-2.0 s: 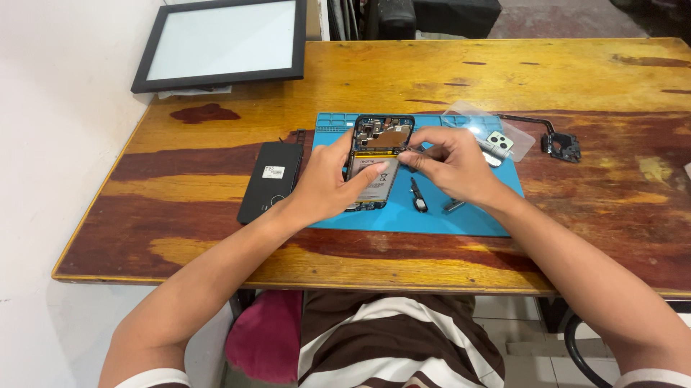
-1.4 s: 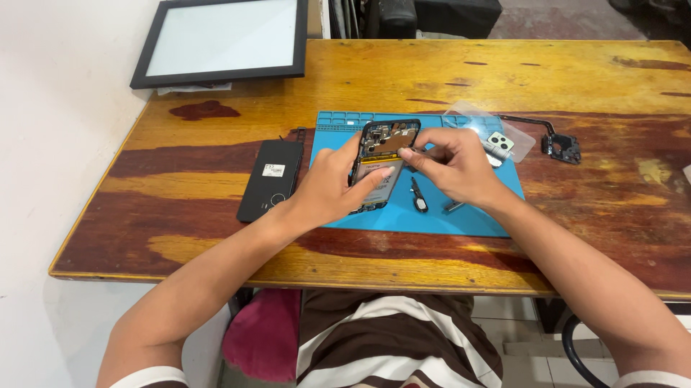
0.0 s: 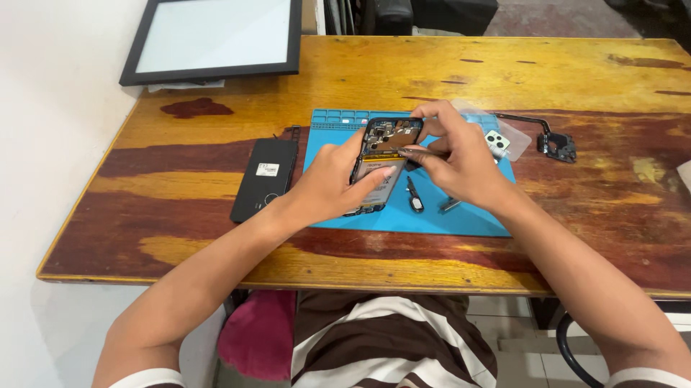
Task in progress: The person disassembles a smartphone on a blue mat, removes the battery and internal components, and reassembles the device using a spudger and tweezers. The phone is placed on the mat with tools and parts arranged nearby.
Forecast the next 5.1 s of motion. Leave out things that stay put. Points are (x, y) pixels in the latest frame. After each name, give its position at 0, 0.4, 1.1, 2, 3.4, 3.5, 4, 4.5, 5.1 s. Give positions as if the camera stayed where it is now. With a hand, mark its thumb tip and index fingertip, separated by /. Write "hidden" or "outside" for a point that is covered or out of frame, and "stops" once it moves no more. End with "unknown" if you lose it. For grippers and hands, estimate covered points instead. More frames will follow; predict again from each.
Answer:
opened smartphone with exposed battery: (382, 165) (385, 163) (355, 115) (346, 118) (352, 135) (352, 138) (323, 113) (341, 140) (345, 139)
thin silver metal spudger: (423, 152) (428, 151) (420, 155) (384, 195) (395, 188) (395, 188) (418, 161) (437, 139) (432, 143)
small black speaker module: (413, 198) (413, 198) (413, 198) (413, 198) (413, 198) (413, 198) (413, 198) (413, 198) (429, 190)
left hand: (389, 173)/(385, 132) (392, 174)/(390, 129) (369, 155)/(360, 112) (367, 147)/(358, 113) (353, 131)/(359, 127) (354, 129)/(359, 127) (334, 112)/(333, 102) (346, 128)/(348, 123) (351, 125)/(351, 122)
right hand: (410, 150)/(415, 116) (413, 151)/(420, 118) (404, 157)/(415, 102) (395, 179)/(374, 166) (393, 196)/(380, 157) (395, 193)/(379, 155) (413, 130)/(418, 129) (442, 143)/(441, 136) (417, 206)/(412, 178)

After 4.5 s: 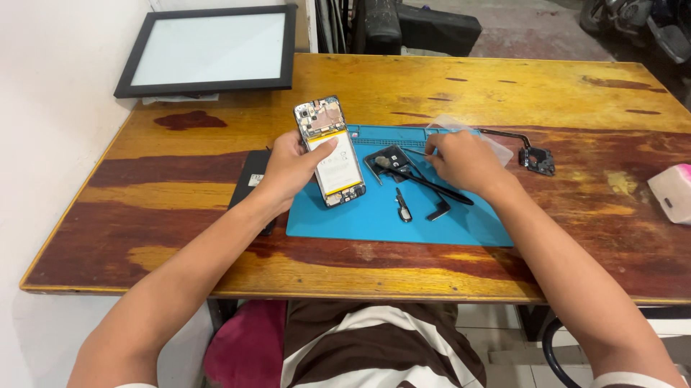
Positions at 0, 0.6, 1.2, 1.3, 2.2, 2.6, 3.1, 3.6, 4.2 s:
opened smartphone with exposed battery: (330, 153) (333, 152) (339, 159) (341, 159) (350, 156) stops
small black speaker module: (403, 208) (409, 200) (399, 206) (396, 207) (368, 203) (358, 204) (357, 205) (358, 203) (363, 202)
left hand: (334, 142)/(337, 137) (339, 139)/(340, 136) (341, 149)/(340, 140) (343, 152)/(341, 142) (354, 181)/(354, 155) (348, 191)/(344, 152) (347, 194)/(346, 162) (352, 209)/(350, 159) (357, 208)/(352, 151)
right hand: (425, 157)/(425, 150) (402, 216)/(397, 190) (408, 208)/(375, 186) (403, 212)/(376, 194) (390, 202)/(384, 195) (374, 199)/(376, 192) (371, 202)/(373, 195) (366, 203)/(376, 194) (374, 201)/(381, 175)

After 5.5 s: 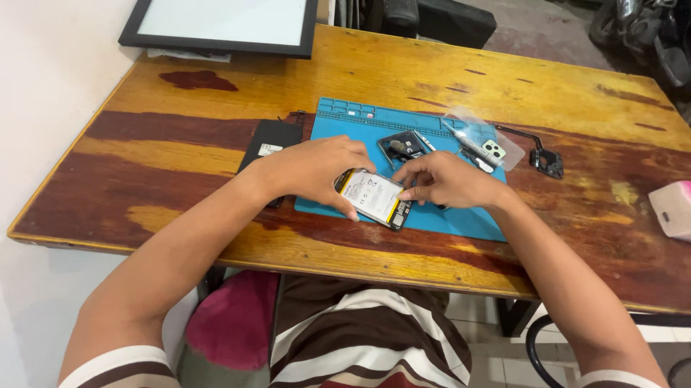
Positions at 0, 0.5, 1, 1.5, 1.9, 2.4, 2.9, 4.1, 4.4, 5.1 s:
black cleaning brush: (408, 154) (408, 154) (408, 154) (440, 150) (423, 175) (408, 195) (414, 191) (391, 191) (427, 182) (459, 192)
left hand: (352, 222)/(371, 173) (357, 221)/(367, 177) (346, 224)/(370, 172) (365, 212)/(373, 171) (361, 217)/(373, 169) (352, 218)/(367, 170) (348, 219)/(367, 171) (323, 209)/(341, 164) (329, 209)/(352, 161) (334, 215)/(358, 168)
right hand: (401, 200)/(392, 185) (405, 195)/(405, 191) (452, 182)/(457, 168) (453, 158)/(451, 155) (429, 175)/(435, 181) (412, 199)/(425, 204) (422, 196)/(423, 195) (399, 197)/(393, 194) (418, 189)/(411, 184) (449, 200)/(442, 200)

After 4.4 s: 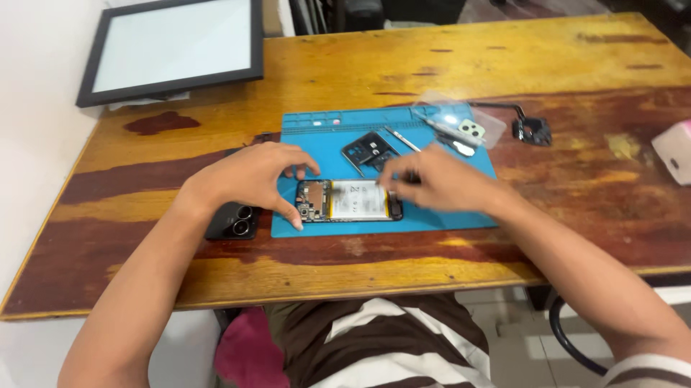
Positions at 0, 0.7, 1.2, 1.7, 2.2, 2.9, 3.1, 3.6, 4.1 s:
black cleaning brush: (391, 183) (429, 190) (458, 129) (445, 144) (410, 137) stops
black motherboard cover frame: (369, 152) (369, 152) (369, 152) (369, 152) (369, 152) (366, 140) (356, 161) (353, 198) (350, 192)
left hand: (299, 230)/(315, 174) (306, 234)/(324, 179) (341, 237)/(353, 177) (372, 253)/(397, 198) (378, 255)/(402, 209) (339, 172)/(346, 123) (341, 208)/(341, 121) (338, 215)/(340, 173) (341, 227)/(353, 169)
right hand: (387, 190)/(380, 186) (420, 197)/(414, 197) (437, 138)/(432, 133) (435, 154)/(438, 143) (407, 153)/(416, 145) (400, 141)/(405, 135) (394, 155)/(398, 151) (393, 175)/(394, 169) (393, 169)/(396, 163)

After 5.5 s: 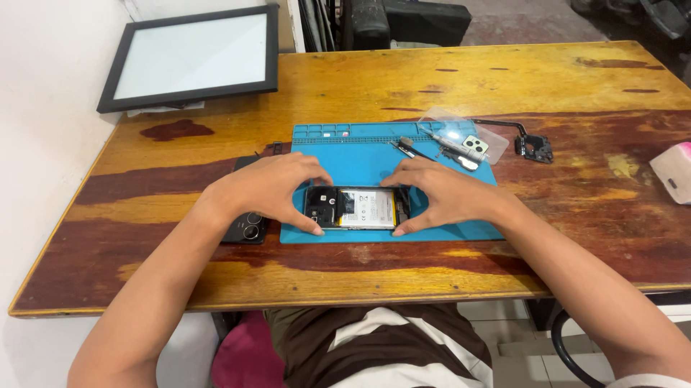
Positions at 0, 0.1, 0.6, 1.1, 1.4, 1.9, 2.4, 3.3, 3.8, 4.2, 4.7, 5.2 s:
left hand: (317, 234)/(326, 183) (317, 236)/(327, 183) (314, 238)/(328, 184) (312, 239)/(329, 185) (315, 238)/(327, 186) (318, 238)/(323, 197) (354, 242)/(348, 188) (339, 244)/(353, 192) (311, 239)/(320, 189) (315, 242)/(316, 192) (348, 244)/(341, 192) (349, 256)/(343, 191)
right hand: (401, 238)/(382, 185) (400, 238)/(382, 184) (399, 239)/(382, 184) (401, 237)/(384, 185) (400, 239)/(384, 186) (397, 242)/(382, 191) (412, 236)/(397, 187) (393, 219)/(388, 200) (397, 215)/(392, 197) (396, 217)/(390, 197) (391, 220)/(377, 180) (392, 252)/(379, 189)

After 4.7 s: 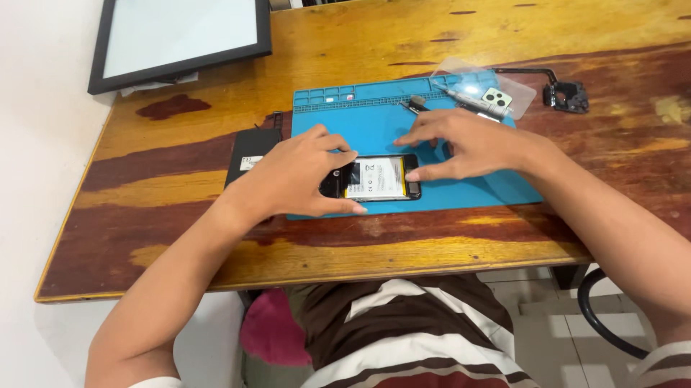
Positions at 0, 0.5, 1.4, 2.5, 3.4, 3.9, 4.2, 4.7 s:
long black flex cable: (528, 70) (528, 70) (528, 70) hidden (515, 69) (504, 49) (452, 61) (395, 150)
left hand: (359, 215)/(348, 160) (360, 228)/(350, 158) (329, 212)/(330, 157) (343, 213)/(351, 156) (341, 223)/(346, 163) (338, 214)/(341, 156) (335, 210)/(338, 157) (345, 208)/(343, 148)
right hand: (404, 186)/(387, 143) (407, 220)/(389, 153) (417, 210)/(392, 155) (469, 95)/(472, 82) (505, 62)/(511, 52) (488, 46)/(491, 48) (443, 80)/(434, 63) (400, 157)/(392, 148)

